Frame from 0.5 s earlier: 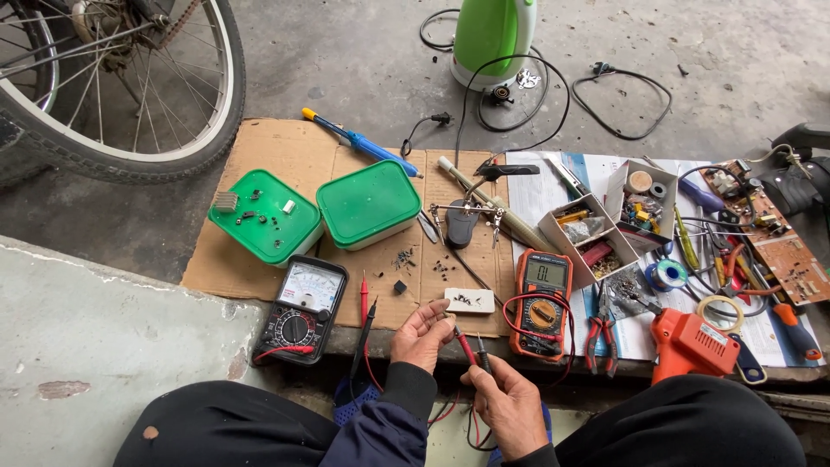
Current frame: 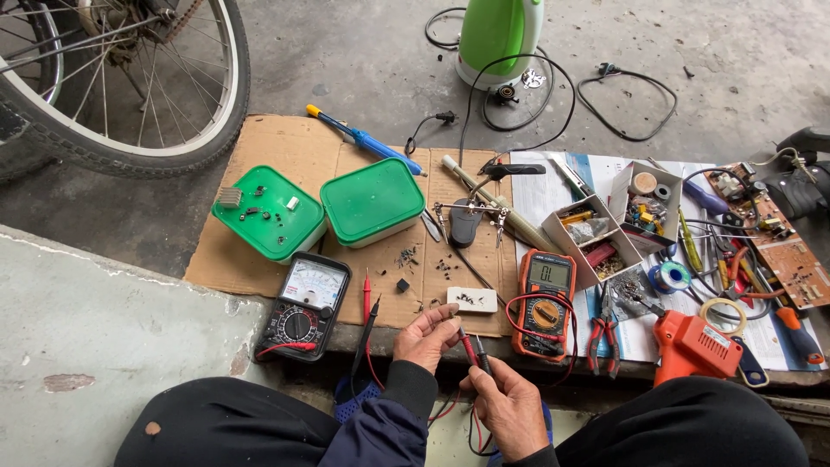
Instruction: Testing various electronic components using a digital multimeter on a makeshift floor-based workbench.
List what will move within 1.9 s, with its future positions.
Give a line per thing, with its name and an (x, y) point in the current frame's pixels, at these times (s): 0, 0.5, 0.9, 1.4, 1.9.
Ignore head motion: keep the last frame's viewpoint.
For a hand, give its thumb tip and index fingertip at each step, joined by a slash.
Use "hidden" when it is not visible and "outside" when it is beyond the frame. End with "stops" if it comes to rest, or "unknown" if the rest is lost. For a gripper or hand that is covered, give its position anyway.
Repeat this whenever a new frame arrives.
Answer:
red and black multimeter test probes: (475, 355) (472, 359) (476, 371) (476, 379) (476, 379)
tiny electronic component: (455, 322) (454, 323) (465, 329) (480, 335) (479, 337)
left hand: (454, 325)/(454, 309) (453, 326)/(451, 309) (463, 333)/(464, 314) (474, 345)/(476, 324) (473, 349)/(478, 330)
right hand: (477, 372)/(470, 362) (473, 375)/(466, 364) (493, 348)/(482, 325) (490, 346)/(487, 319) (490, 346)/(483, 330)

